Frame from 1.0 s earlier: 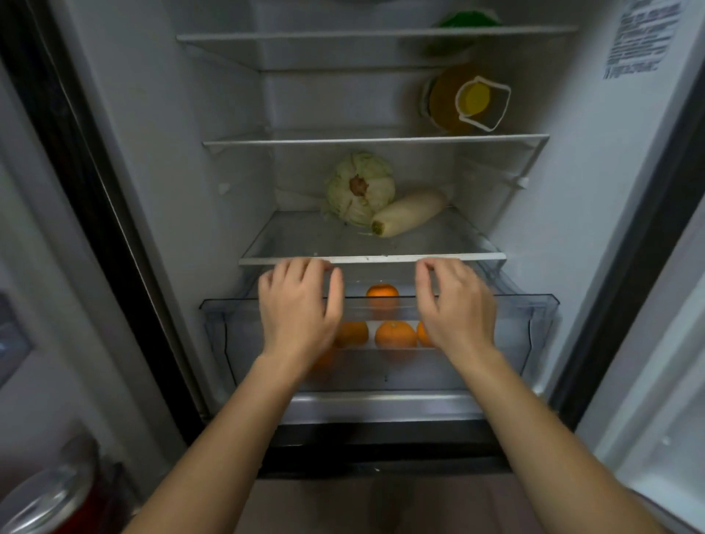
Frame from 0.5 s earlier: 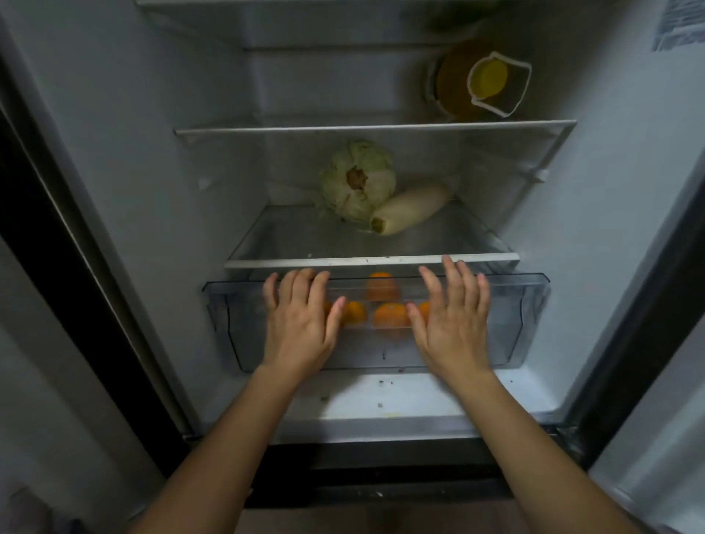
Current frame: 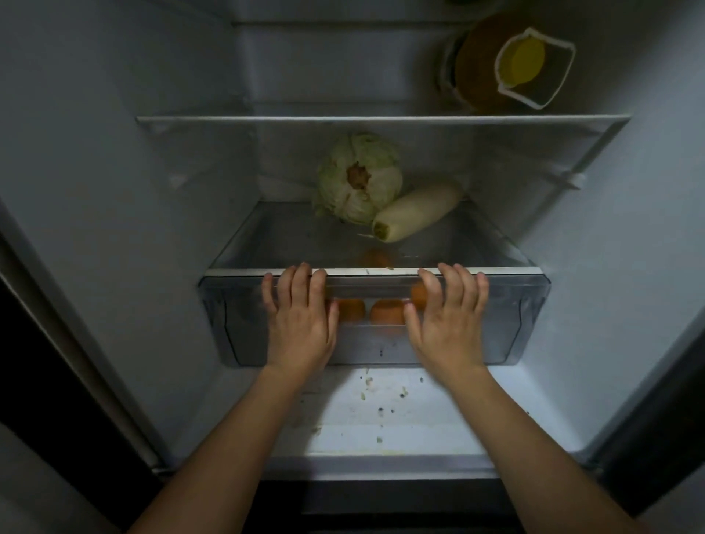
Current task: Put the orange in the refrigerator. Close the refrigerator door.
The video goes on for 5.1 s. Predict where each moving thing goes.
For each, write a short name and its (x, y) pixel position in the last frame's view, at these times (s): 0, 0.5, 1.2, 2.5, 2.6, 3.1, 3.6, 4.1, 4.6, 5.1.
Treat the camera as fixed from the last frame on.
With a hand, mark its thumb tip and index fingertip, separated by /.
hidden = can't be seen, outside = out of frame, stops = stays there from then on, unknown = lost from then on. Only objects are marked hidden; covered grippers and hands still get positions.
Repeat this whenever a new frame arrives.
clear plastic fridge drawer: (374, 318) (381, 323) (472, 338) stops
brown fridge door with torn papers and cola cans: (31, 493) (31, 493) (31, 493) outside outside (200, 325) (192, 237) (205, 229) (186, 205) (207, 187)
left hand: (332, 301)/(316, 273) (331, 308)/(314, 273) outside unknown
right hand: (410, 300)/(429, 270) (414, 309)/(432, 267) (321, 524)/(356, 440) outside outside outside outside (377, 524)/(384, 484) outside/(387, 481) outside

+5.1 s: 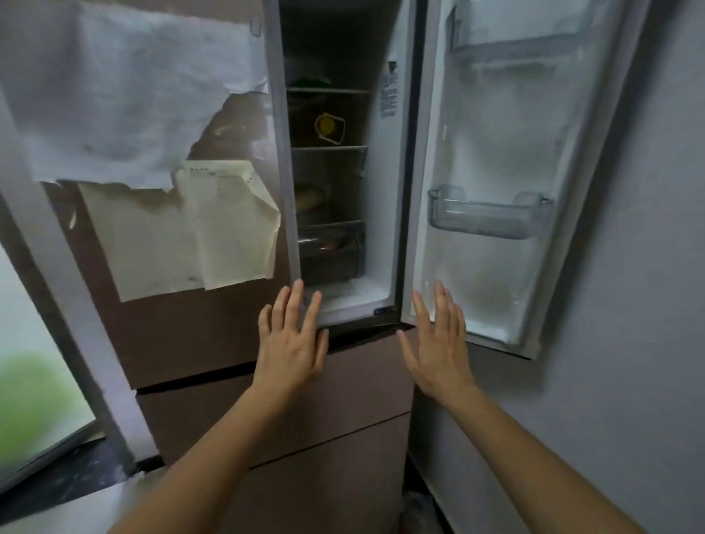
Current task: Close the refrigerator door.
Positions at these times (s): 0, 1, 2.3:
brown fridge door with empty clear shelves: (512, 176) (515, 181) (383, 185)
left hand: (324, 333)/(313, 296) (501, 247)/(497, 203) (257, 332)/(259, 288)
right hand: (402, 330)/(419, 291) (549, 263)/(573, 240) (323, 296)/(349, 253)

